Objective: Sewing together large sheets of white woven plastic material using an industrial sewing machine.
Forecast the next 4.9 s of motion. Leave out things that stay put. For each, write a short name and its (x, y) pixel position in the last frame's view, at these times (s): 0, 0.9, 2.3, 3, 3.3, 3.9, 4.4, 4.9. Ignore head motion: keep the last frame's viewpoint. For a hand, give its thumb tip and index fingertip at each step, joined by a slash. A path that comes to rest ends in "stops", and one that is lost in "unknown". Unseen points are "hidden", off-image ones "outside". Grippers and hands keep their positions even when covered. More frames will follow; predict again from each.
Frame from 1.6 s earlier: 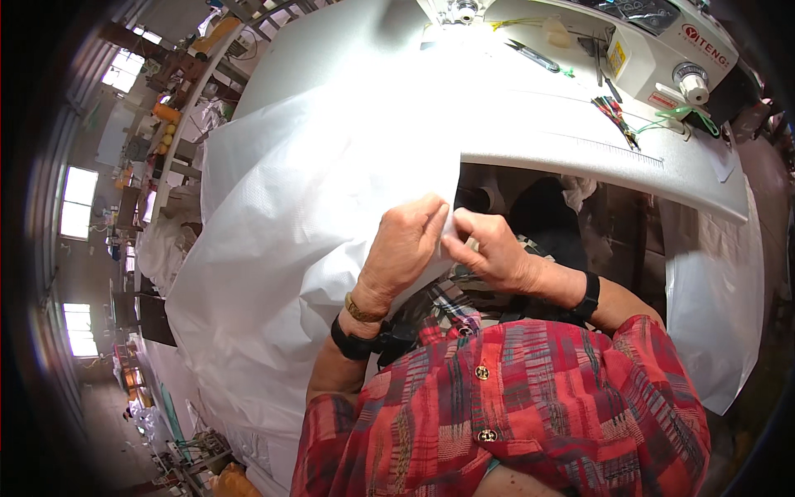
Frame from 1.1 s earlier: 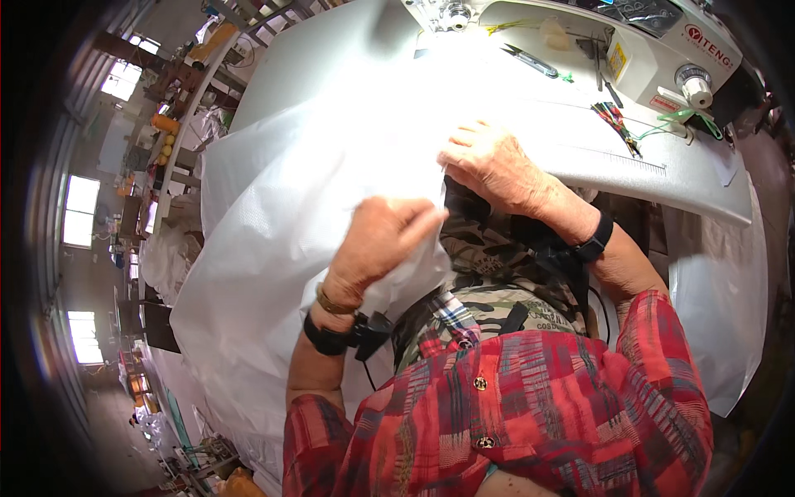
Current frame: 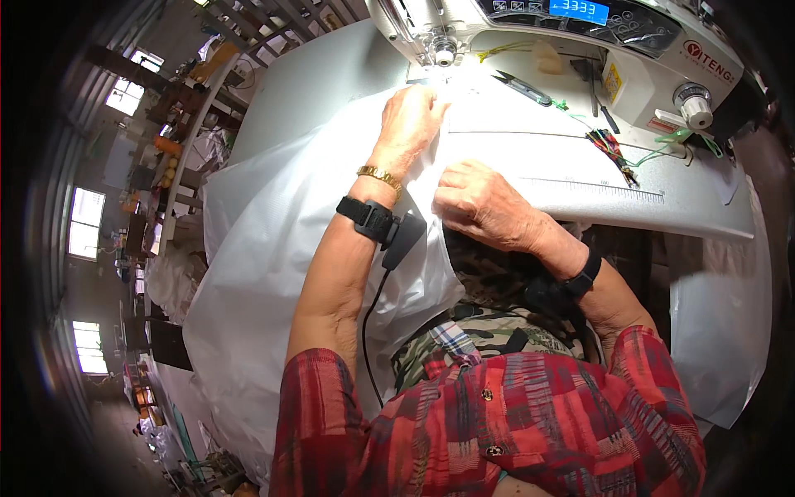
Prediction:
large white woven plastic sheeting: (286, 242) (293, 225) (294, 224) (295, 231) (296, 226) (293, 235) (294, 236) (291, 244)
left hand: (444, 108)/(433, 109) (448, 116)/(435, 115) (443, 117)/(452, 111) (449, 116)/(445, 95) (448, 111)/(445, 98) (445, 121)/(444, 109) (444, 117)/(445, 103) (437, 111)/(436, 103)
right hand: (444, 220)/(451, 210) (445, 217)/(447, 209) (447, 92)/(451, 88) (451, 93)/(456, 89) (464, 105)/(453, 94) (454, 109)/(459, 103) (457, 105)/(458, 100) (458, 133)/(458, 122)

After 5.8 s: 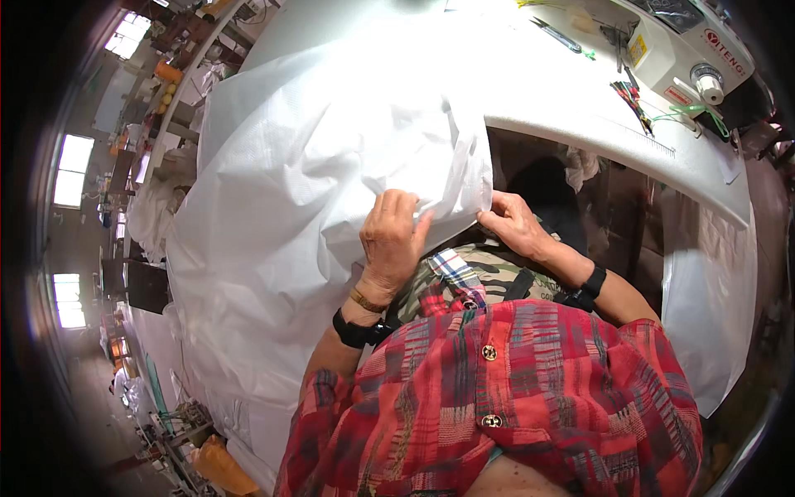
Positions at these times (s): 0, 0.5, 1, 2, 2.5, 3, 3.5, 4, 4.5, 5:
large white woven plastic sheeting: (317, 193) (316, 201) (302, 202) (312, 212) (303, 208) (309, 214) (331, 191) (331, 181) (339, 173) (321, 186)
left hand: (424, 214)/(415, 205) (425, 223)/(419, 212) (384, 231)/(370, 212) (424, 235)/(412, 224) (393, 200)/(389, 200) (409, 214)/(403, 215) (437, 229)/(439, 231) (418, 208)/(417, 216) (321, 142)/(325, 137) (444, 219)/(448, 220)
right hand: (482, 216)/(470, 211) (480, 201)/(482, 196) (457, 209)/(458, 218) (429, 298)/(412, 289) (471, 219)/(470, 228) (454, 265)/(455, 274) (433, 281)/(444, 263) (447, 256)/(449, 235) (487, 218)/(471, 210) (455, 236)/(464, 226)

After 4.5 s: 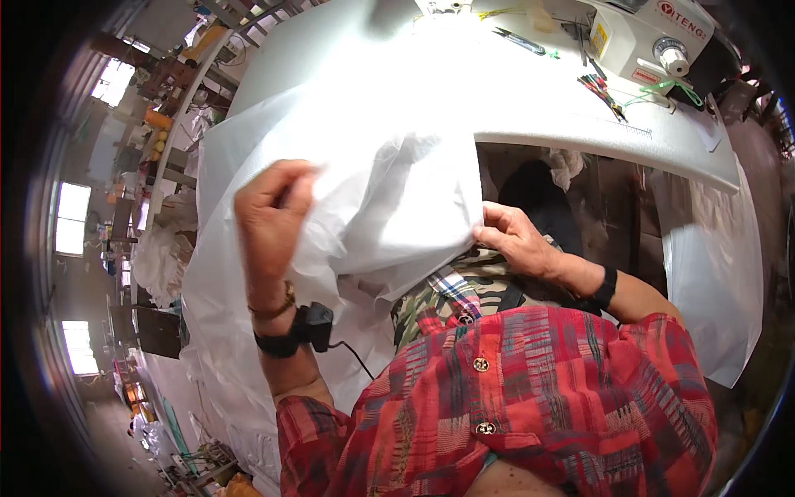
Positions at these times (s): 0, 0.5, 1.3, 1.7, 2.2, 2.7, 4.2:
large white woven plastic sheeting: (329, 205) (314, 219) (304, 176) (309, 212) (298, 245) (293, 240) (313, 196)
left hand: (308, 178)/(312, 173) (434, 237)/(438, 237) (381, 224)/(376, 226) (411, 242)/(410, 244) (416, 236)/(408, 205) (378, 207)/(374, 199) (449, 184)/(433, 186)
right hand: (475, 229)/(460, 224) (445, 251)/(453, 240) (302, 234)/(282, 211) (438, 161)/(441, 150) (428, 182)/(420, 167) (424, 122)/(423, 117) (468, 82)/(458, 66)

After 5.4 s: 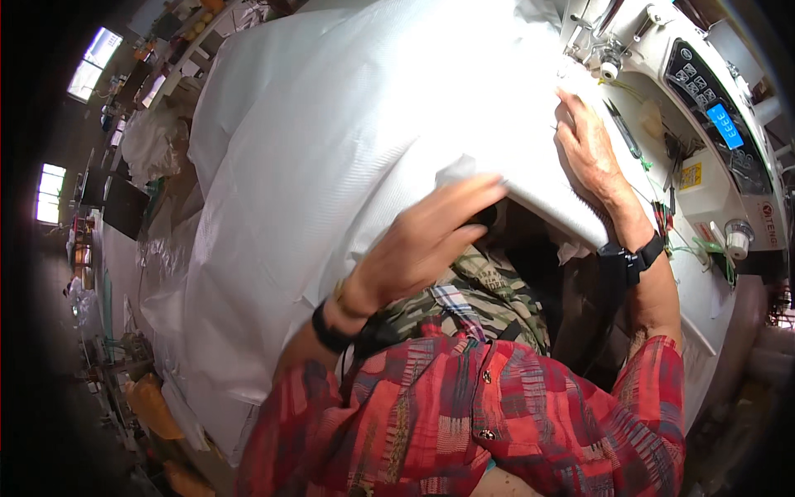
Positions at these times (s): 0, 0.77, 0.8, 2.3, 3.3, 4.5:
large white woven plastic sheeting: (335, 168) (315, 138) (316, 135) (333, 173) (357, 215) (356, 244)
left hand: (463, 235)/(483, 198) (217, 110)/(212, 112) (230, 97)/(223, 102) (324, 288)/(325, 279) (262, 262)/(253, 245) (420, 304)/(416, 304)
right hand: (563, 123)/(563, 91) (427, 224)/(437, 219) (417, 226)/(432, 222) (423, 286)/(420, 284) (378, 393)/(374, 379) (421, 373)/(436, 361)

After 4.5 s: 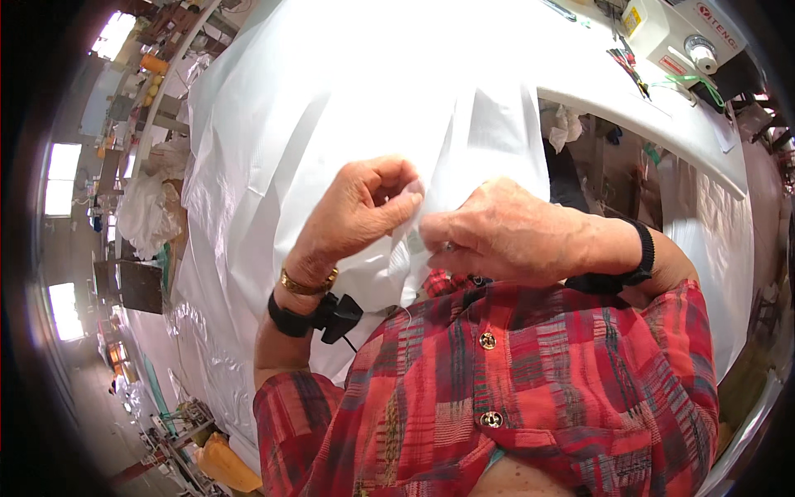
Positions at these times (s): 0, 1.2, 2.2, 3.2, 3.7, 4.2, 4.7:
large white woven plastic sheeting: (335, 149) (319, 114) (331, 140) (311, 127) (291, 201) (294, 202) (305, 171)
left hand: (419, 194)/(415, 197) (388, 144)/(393, 150) (424, 185)/(409, 201) (407, 206)/(405, 208) (400, 197)/(400, 171) (397, 173)/(390, 171) (386, 182)/(386, 167)
right hand: (443, 262)/(456, 246) (526, 185)/(529, 180) (423, 252)/(433, 234) (447, 170)/(444, 163) (435, 155)/(423, 140) (449, 95)/(437, 89) (458, 45)/(451, 37)

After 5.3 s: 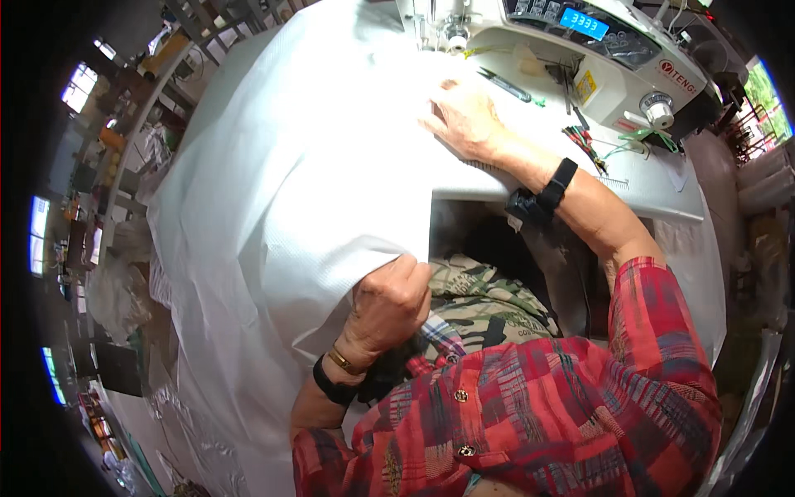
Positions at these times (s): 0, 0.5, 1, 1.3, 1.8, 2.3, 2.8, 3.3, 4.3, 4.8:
large white woven plastic sheeting: (311, 199) (279, 175) (266, 191) (282, 230) (308, 212) (307, 207) (304, 242) (285, 253) (265, 296) (263, 299)
left hand: (422, 283)/(416, 286) (422, 164)/(414, 169) (432, 111)/(425, 112) (398, 264)/(377, 241) (297, 350)/(312, 336) (299, 332)/(288, 326) (375, 306)/(378, 302) (403, 296)/(400, 271) (400, 216)/(398, 195) (406, 223)/(400, 205)
right hand: (423, 120)/(436, 109) (424, 120)/(438, 115) (439, 118)/(433, 111) (439, 116)/(432, 91) (449, 206)/(466, 194) (402, 371)/(398, 365) (426, 366)/(424, 346) (473, 215)/(468, 215) (452, 228)/(448, 233) (434, 212)/(436, 170)

